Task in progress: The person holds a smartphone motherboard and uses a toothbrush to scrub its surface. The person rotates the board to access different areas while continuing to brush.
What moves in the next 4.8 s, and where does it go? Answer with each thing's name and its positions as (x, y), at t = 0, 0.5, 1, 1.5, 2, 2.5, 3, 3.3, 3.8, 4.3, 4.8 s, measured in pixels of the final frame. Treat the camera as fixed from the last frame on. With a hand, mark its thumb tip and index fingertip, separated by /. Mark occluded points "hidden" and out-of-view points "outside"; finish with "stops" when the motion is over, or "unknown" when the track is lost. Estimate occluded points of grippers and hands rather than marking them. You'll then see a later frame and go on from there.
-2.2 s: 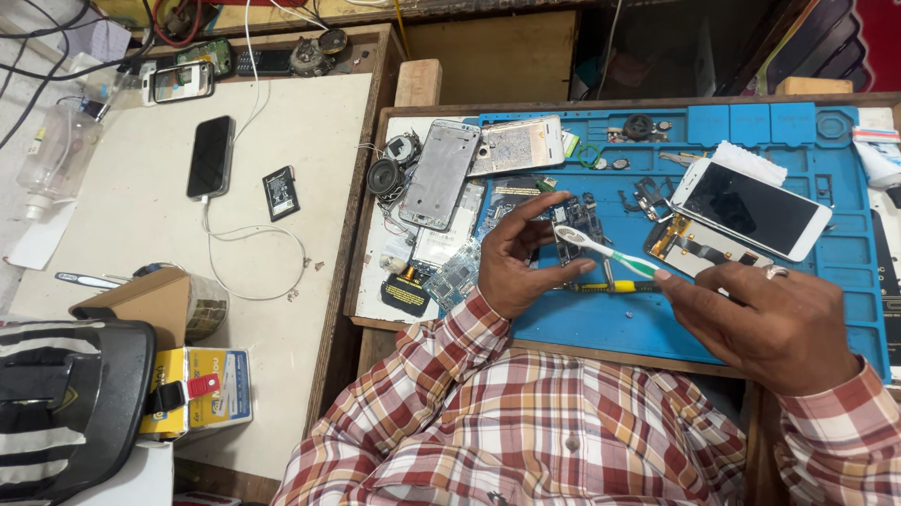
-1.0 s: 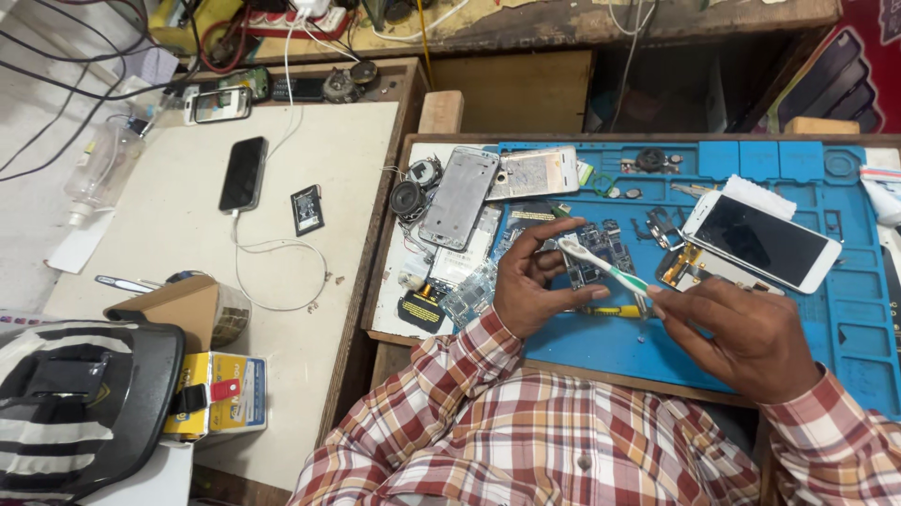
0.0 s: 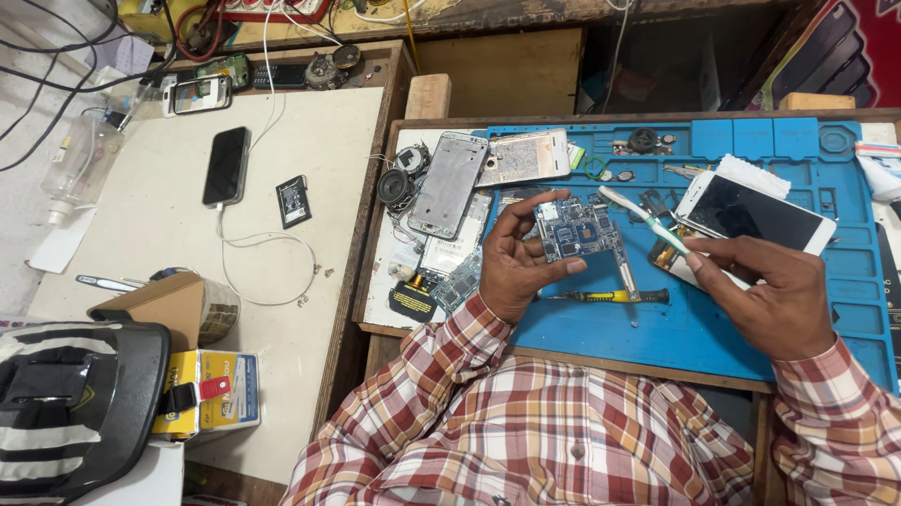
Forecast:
blue smartphone motherboard: (579, 229) (567, 228) (570, 242) (568, 237) (576, 248) (558, 219) (563, 218) (558, 213) (586, 233) (589, 259) (587, 263)
green and white toothbrush: (664, 233) (685, 236) (637, 261) (623, 282) (631, 257) (628, 273) (639, 270) (675, 233) (640, 249) (640, 283) (637, 283)
left hand: (578, 263)/(554, 195) (550, 242)/(550, 191) (548, 241)/(563, 198) (547, 246)/(564, 205) (563, 259)/(569, 208) (554, 239)/(540, 187) (560, 242)/(542, 184) (556, 238)/(533, 179) (586, 278)/(559, 202) (581, 323)/(588, 201) (586, 334)/(592, 201)
right hand: (696, 262)/(692, 239) (716, 268)/(711, 244) (668, 288)/(659, 264) (651, 306)/(644, 281) (653, 283)/(652, 260) (656, 297)/(656, 276) (668, 296)/(663, 273) (706, 263)/(697, 235) (639, 275)/(634, 267) (650, 273)/(633, 284) (655, 269)/(638, 286)

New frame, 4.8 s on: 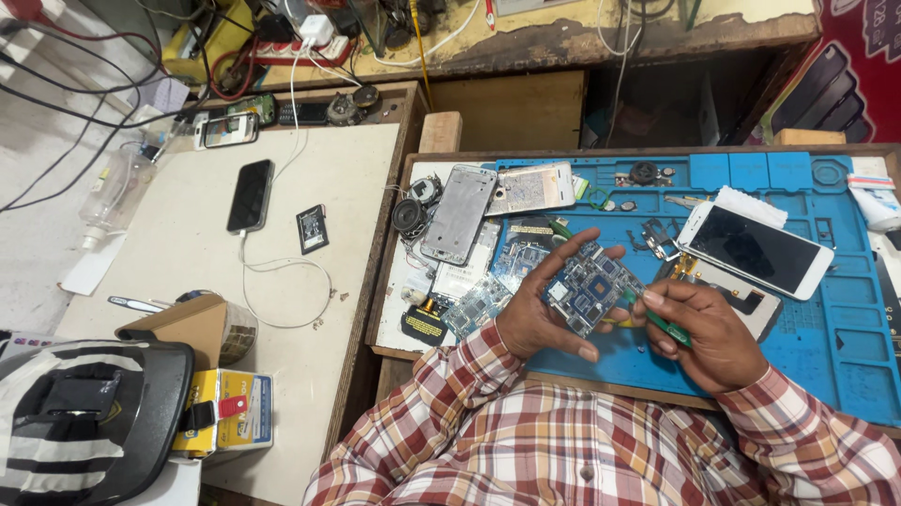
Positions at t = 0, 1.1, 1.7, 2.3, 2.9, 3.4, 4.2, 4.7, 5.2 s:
blue smartphone motherboard: (591, 288) (557, 252) (553, 249) (551, 247) (559, 251) (550, 244) (575, 278) (575, 270) (580, 272)
green and white toothbrush: (641, 308) (647, 265) (658, 274) (680, 274) (620, 306) (615, 304) (626, 283) (634, 274) (617, 295)
left hand: (591, 356)/(594, 229) (580, 307)/(545, 202) (568, 296)/(545, 204) (568, 294)/(538, 200) (580, 307)/(546, 201) (576, 298)/(538, 202) (591, 339)/(580, 221) (573, 321)/(575, 220) (588, 327)/(588, 228)
right hand: (657, 294)/(641, 311) (676, 295)/(666, 262) (688, 304)/(677, 276) (710, 304)/(705, 280) (660, 335)/(647, 312) (644, 333)/(636, 312) (644, 310)/(642, 284) (648, 303)/(647, 278) (638, 326)/(633, 299)

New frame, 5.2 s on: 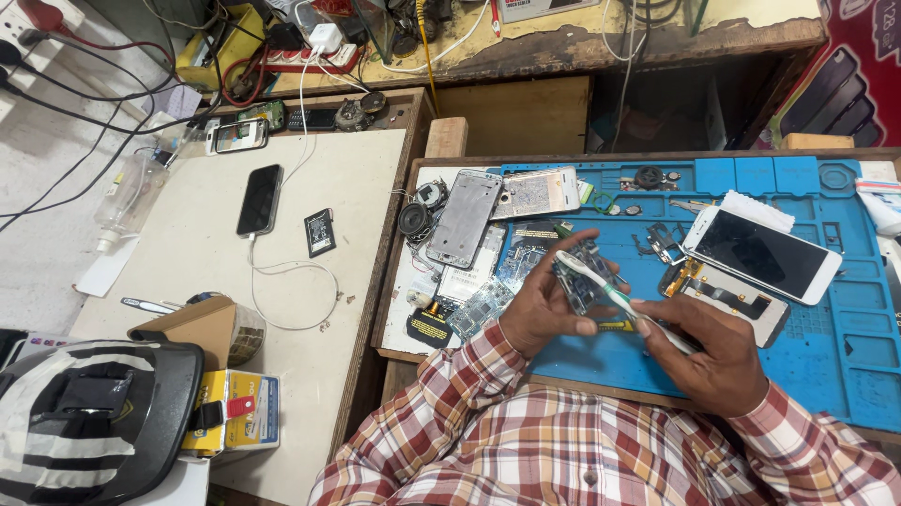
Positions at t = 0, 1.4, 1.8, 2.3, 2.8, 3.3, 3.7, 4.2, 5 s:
blue smartphone motherboard: (584, 275) (567, 255) (575, 262) (584, 273) (557, 257) (574, 280) (568, 285) (555, 275) (558, 275)
green and white toothbrush: (621, 298) (626, 306) (620, 301) (619, 298) (668, 267) (652, 280) (669, 295) (659, 296) (652, 294)
left hand: (592, 330)/(592, 232) (592, 304)/(559, 215) (595, 312)/(565, 217) (597, 329)/(579, 223) (559, 302)/(562, 209) (568, 319)/(593, 234) (533, 304)/(597, 257) (513, 281)/(589, 251) (521, 287)/(596, 251)
right hand: (642, 330)/(637, 303) (651, 339)/(641, 314) (646, 339)/(639, 312) (643, 337)/(637, 312) (689, 293)/(683, 265) (672, 307)/(666, 279) (702, 323)/(692, 301) (694, 326)/(680, 302) (681, 325)/(669, 299)

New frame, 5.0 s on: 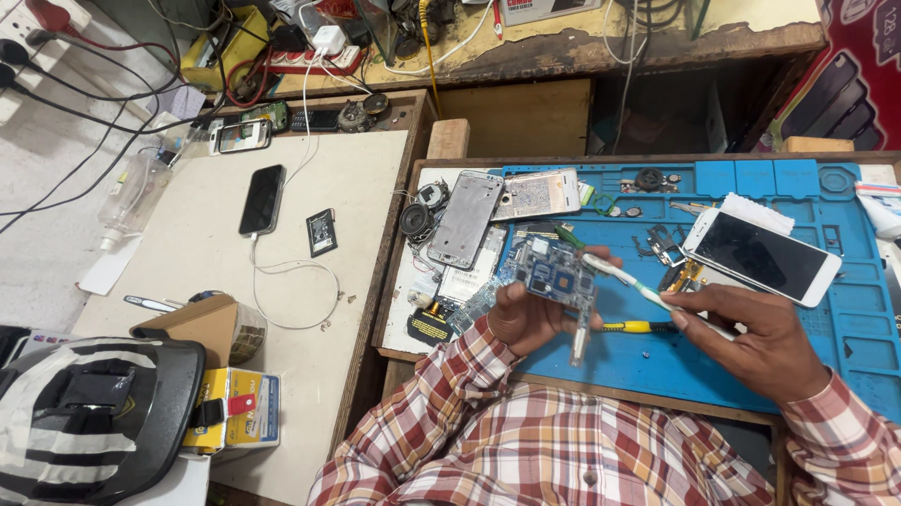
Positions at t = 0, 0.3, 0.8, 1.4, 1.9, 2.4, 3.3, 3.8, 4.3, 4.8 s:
blue smartphone motherboard: (558, 274) (566, 276) (554, 265) (574, 280) (571, 267) (571, 266) (571, 262) (563, 263) (573, 280) (557, 252)
green and white toothbrush: (650, 294) (648, 293) (644, 288) (632, 295) (624, 305) (628, 300) (622, 312) (634, 297) (627, 294) (642, 280)
left hand: (520, 285)/(595, 251) (516, 276)/(603, 254) (481, 237)/(604, 250) (542, 258)/(609, 244) (558, 282)/(581, 228) (555, 277)/(576, 223) (539, 267)/(578, 219) (513, 249)/(605, 251) (531, 267)/(617, 268) (507, 244)/(586, 226)
right hand: (679, 325)/(667, 299) (674, 321)/(664, 296) (671, 314)/(661, 287) (654, 322)/(648, 295) (652, 331)/(642, 304) (654, 331)/(643, 305) (654, 340)/(643, 318) (657, 326)/(652, 297) (652, 334)/(642, 305) (656, 306)/(653, 277)

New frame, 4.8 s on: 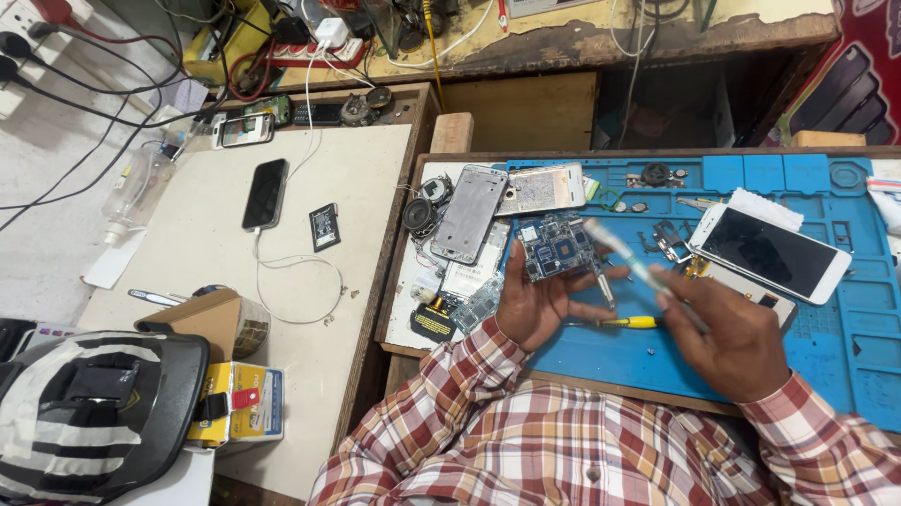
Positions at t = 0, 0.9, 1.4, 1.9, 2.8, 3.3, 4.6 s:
blue smartphone motherboard: (560, 247) (611, 235) (592, 245) stops
green and white toothbrush: (646, 275) (671, 251) (657, 259) (656, 258) (648, 260) stops
left hand: (511, 239)/(591, 221) (537, 239)/(562, 225) (548, 246)/(551, 242) stops
right hand: (660, 302)/(658, 272) (671, 291)/(660, 295) (650, 299)/(649, 294) (650, 300)/(649, 296) (643, 305)/(644, 303) stops

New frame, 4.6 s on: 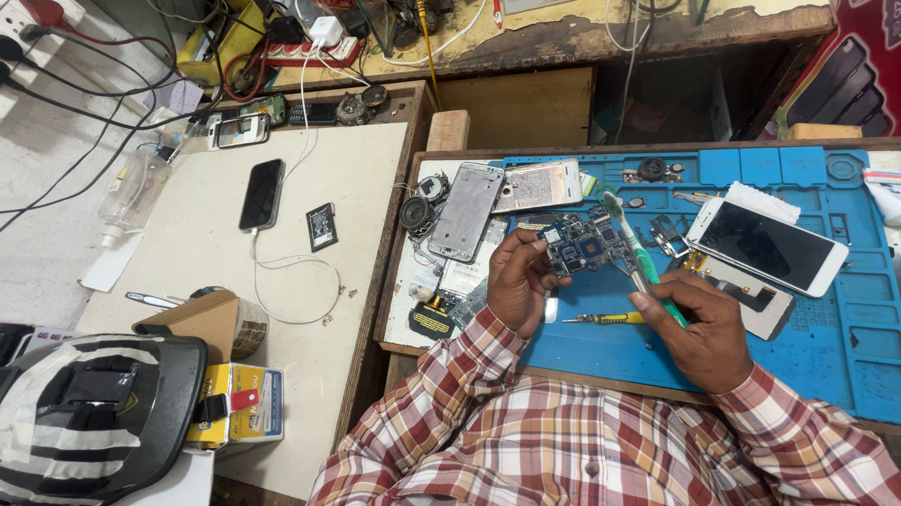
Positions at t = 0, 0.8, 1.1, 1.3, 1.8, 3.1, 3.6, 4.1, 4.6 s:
blue smartphone motherboard: (584, 245) (583, 245) (591, 245) (598, 240) (603, 241) (619, 254) (627, 268) (629, 272) (638, 276)
green and white toothbrush: (642, 260) (640, 262) (645, 265) (649, 265) (651, 266) (667, 255) (665, 262) (667, 258) (675, 243)
left hand: (539, 241)/(541, 241) (539, 240)/(543, 239) (544, 240)/(552, 236) (546, 241)/(561, 236) (556, 245)/(562, 247) (574, 260)/(585, 260) (584, 277)/(593, 282) (591, 287)/(594, 291) (602, 300)/(598, 307)
right hand: (639, 305)/(640, 300) (636, 308)/(637, 306) (654, 296)/(636, 307) (661, 290)/(644, 305) (659, 295)/(648, 309) (653, 295)/(656, 290) (640, 308)/(661, 296) (645, 306)/(663, 293) (670, 299)/(676, 275)

